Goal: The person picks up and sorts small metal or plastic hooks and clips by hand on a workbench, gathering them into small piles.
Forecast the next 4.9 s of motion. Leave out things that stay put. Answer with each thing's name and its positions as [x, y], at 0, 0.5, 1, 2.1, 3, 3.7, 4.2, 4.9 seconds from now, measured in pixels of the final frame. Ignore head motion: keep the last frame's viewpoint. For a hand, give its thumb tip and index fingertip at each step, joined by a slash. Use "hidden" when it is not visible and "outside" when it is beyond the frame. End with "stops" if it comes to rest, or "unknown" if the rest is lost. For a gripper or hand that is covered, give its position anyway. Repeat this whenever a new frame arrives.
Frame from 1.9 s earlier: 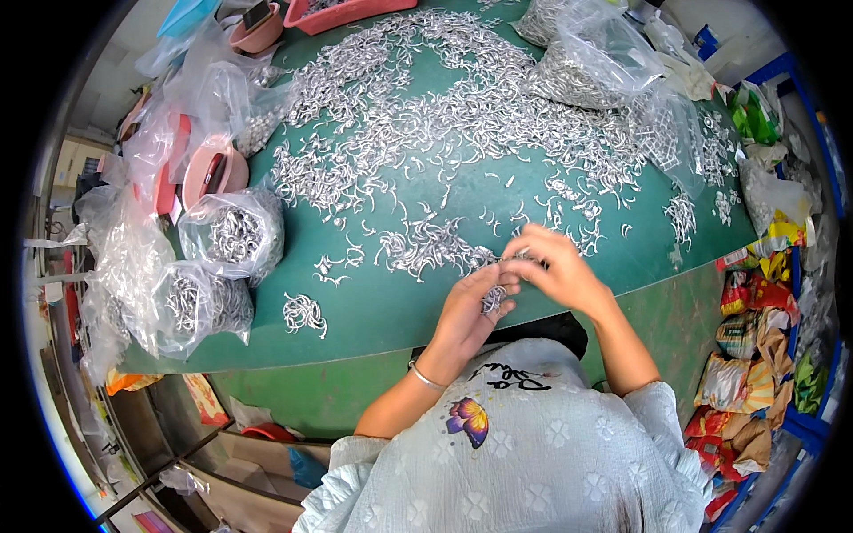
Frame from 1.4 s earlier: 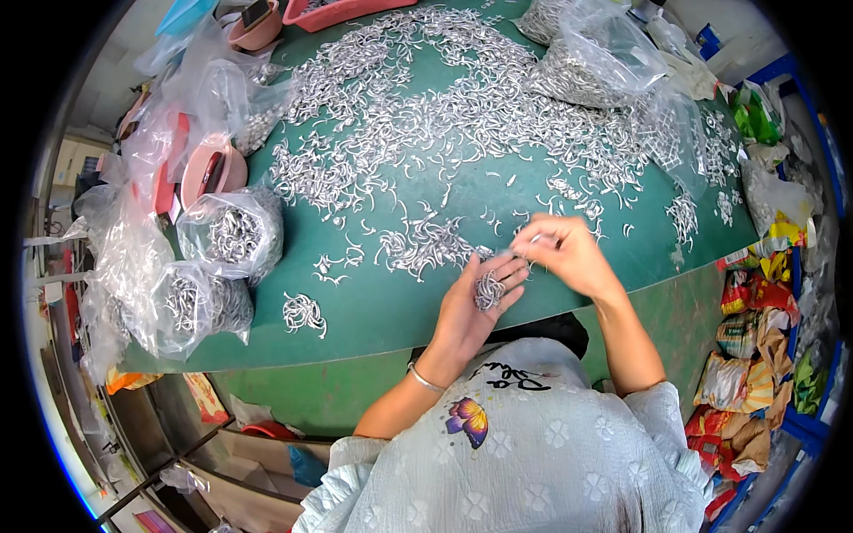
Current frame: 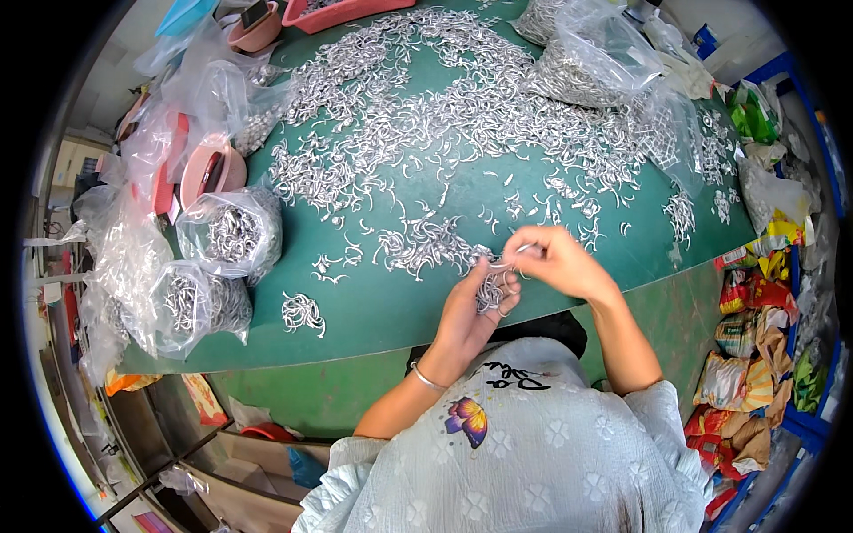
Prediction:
handful of curved silver hooks: [489, 292] [477, 303] [505, 307] [474, 349] [440, 349] [448, 343] [449, 339] [422, 346]
left hand: [487, 259]/[504, 263] [475, 260]/[490, 269] [502, 272]/[519, 278] [484, 307]/[498, 322] [451, 320]/[464, 304] [453, 316]/[469, 303] [453, 315]/[469, 302] [426, 317]/[441, 308]
right hand: [509, 256]/[511, 256] [561, 243]/[566, 238] [535, 286]/[536, 277] [442, 275]/[423, 252] [473, 228]/[468, 220] [481, 242]/[474, 237] [479, 241]/[476, 246] [449, 200]/[449, 195]

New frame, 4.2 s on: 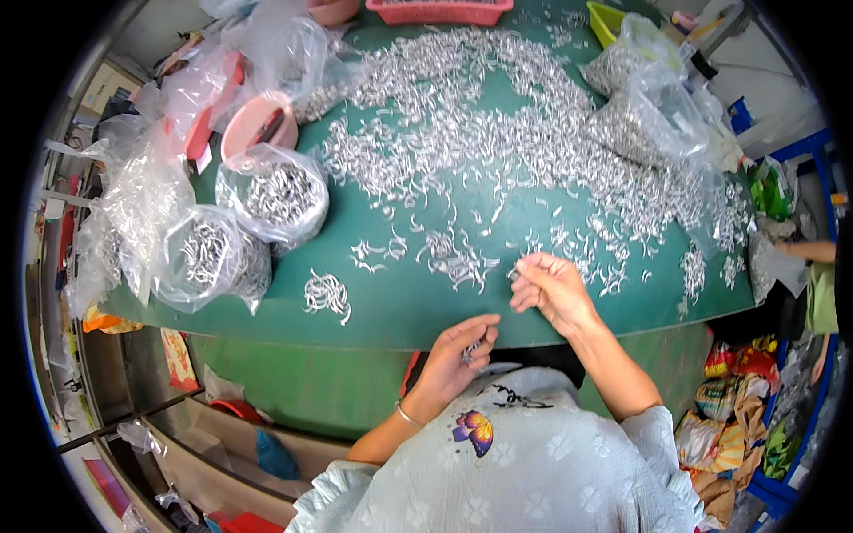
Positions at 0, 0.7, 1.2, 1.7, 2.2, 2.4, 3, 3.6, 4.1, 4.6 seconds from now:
handful of curved silver hooks: [472, 349] [446, 351] [454, 353] [461, 346] [454, 345] [451, 347] [445, 349] [445, 349] [444, 346] [453, 338]
left hand: [481, 326]/[496, 317] [455, 323]/[471, 317] [464, 321]/[481, 318] [459, 316]/[478, 306] [446, 313]/[468, 307] [446, 316]/[464, 306] [447, 324]/[460, 311] [449, 324]/[460, 310] [448, 323]/[459, 309] [449, 311]/[467, 298]
right hand: [522, 261]/[516, 265] [499, 217]/[499, 212] [513, 256]/[516, 249] [511, 256]/[511, 251] [478, 291]/[476, 281] [471, 282]/[474, 272] [469, 250]/[468, 253] [478, 265]/[478, 260] [522, 235]/[509, 235] [487, 260]/[474, 268]

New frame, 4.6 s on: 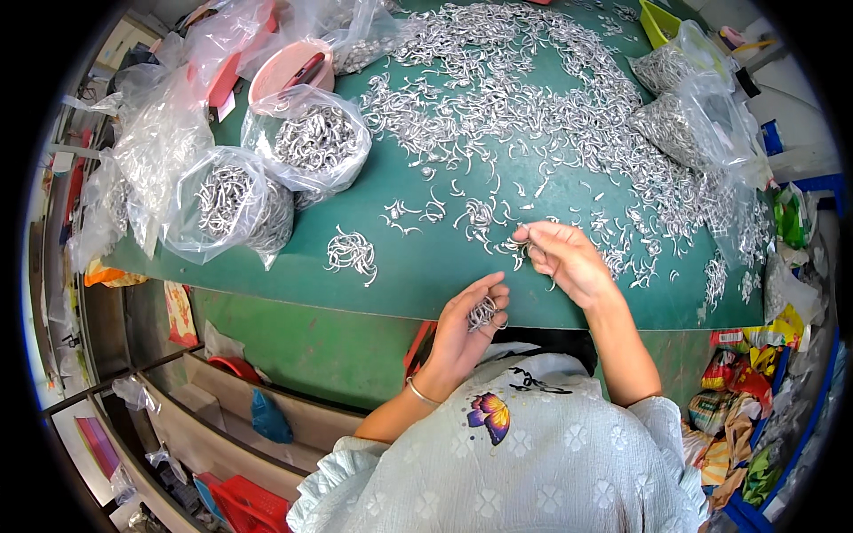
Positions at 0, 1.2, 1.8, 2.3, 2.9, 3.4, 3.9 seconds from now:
handful of curved silver hooks: [481, 313] [458, 307] [463, 293] [448, 308] [445, 307] [442, 310] [438, 312]
left hand: [482, 284]/[500, 273] [449, 268]/[462, 285] [446, 255]/[469, 254] [440, 267]/[449, 293] [439, 268]/[446, 295] unknown
right hand: [529, 235]/[514, 242] [505, 225]/[507, 218] [472, 270]/[472, 263] [464, 213]/[462, 203] [443, 217]/[443, 204] [485, 194]/[480, 198] [432, 210]/[436, 197]

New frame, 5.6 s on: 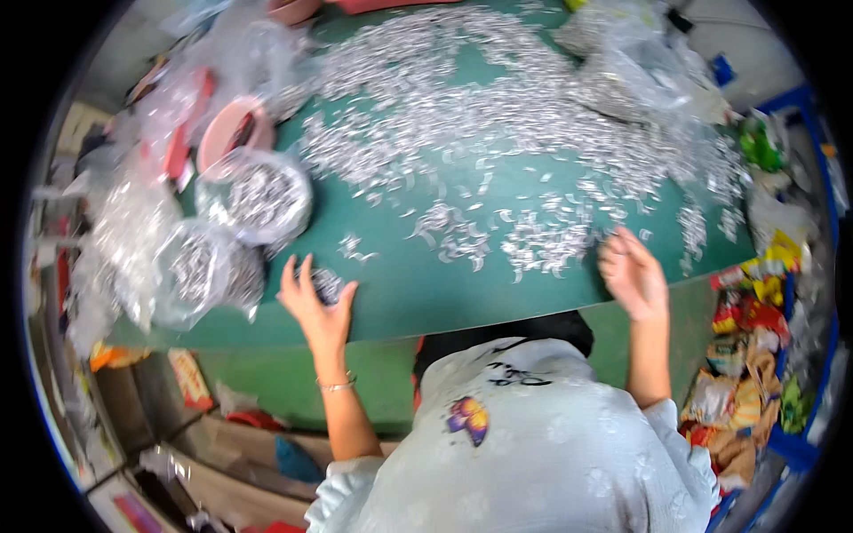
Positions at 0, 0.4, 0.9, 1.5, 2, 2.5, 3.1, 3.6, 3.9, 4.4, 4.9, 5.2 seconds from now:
small bunch of a few silver hooks: hidden hidden hidden hidden hidden hidden hidden hidden [539, 236] [506, 263] [487, 258] [476, 255]
left hand: [348, 282]/[307, 259] [355, 285]/[313, 262] [363, 274]/[347, 256] [515, 277]/[525, 246] [514, 280]/[531, 257] [469, 265]/[472, 241] [421, 244]/[426, 232] [402, 247]/[410, 231] [412, 265]/[416, 233] [427, 267]/[422, 260] [428, 267]/[422, 261] [437, 265]/[430, 259]
right hand: [628, 236]/[617, 228] [627, 241]/[619, 235] [692, 236]/[684, 228] [551, 274]/[561, 240] [551, 220]/[553, 210] [580, 211]/[585, 205] [582, 223]/[570, 218] [514, 228]/[518, 231] [547, 218]/[537, 219] [494, 195]/[482, 205] [498, 215]/[497, 220] [473, 221]/[465, 242]

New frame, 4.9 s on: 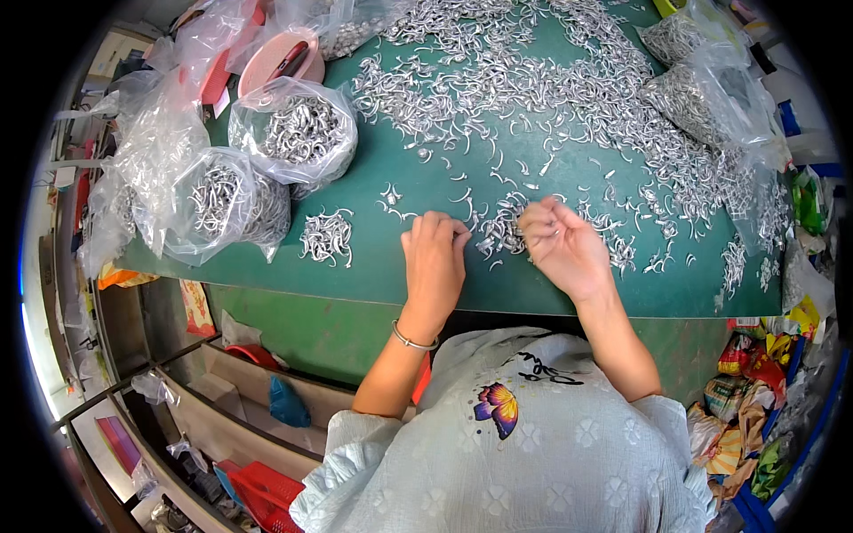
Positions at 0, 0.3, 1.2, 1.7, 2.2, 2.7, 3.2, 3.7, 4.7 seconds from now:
small bunch of a few silver hooks: [533, 242] [522, 236] [527, 228] [531, 231] [528, 234] [526, 237] [537, 221] hidden hidden
left hand: [466, 237]/[461, 230] [477, 238]/[472, 230] [498, 243]/[492, 224] [518, 251]/[522, 231] [519, 236]/[523, 224] [467, 207]/[475, 205] [480, 200]/[491, 202] [450, 215]/[455, 213] [417, 237]/[418, 214]
right hand: [550, 198]/[549, 203] [525, 199]/[512, 219] [544, 204]/[506, 197] [552, 199]/[502, 198] [549, 204]/[503, 204] [529, 227]/[509, 211] [522, 225]/[513, 205] [537, 204]/[523, 194] [475, 200]/[474, 191]

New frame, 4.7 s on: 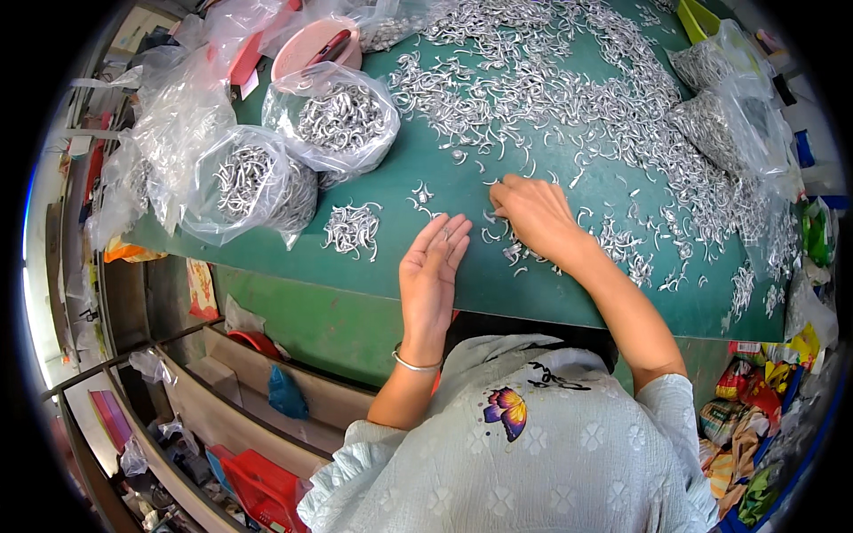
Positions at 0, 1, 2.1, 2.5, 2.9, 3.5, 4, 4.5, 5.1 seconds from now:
small bunch of a few silver hooks: hidden [513, 237] [561, 264] hidden hidden hidden hidden hidden hidden
left hand: [445, 237]/[447, 214] [458, 251]/[456, 219] [547, 264]/[541, 228] [514, 255]/[499, 214] [537, 253]/[545, 216] [570, 268]/[587, 251] [608, 278]/[626, 255] [633, 283]/[651, 262] [658, 290]/[678, 265]
right hand: [503, 206]/[503, 197] [528, 213]/[493, 203] [578, 262]/[576, 249] [731, 290]/[739, 283] [615, 286]/[634, 256] [672, 263]/[673, 255] [655, 256]/[661, 251] [704, 261]/[712, 260] [705, 279]/[711, 275]

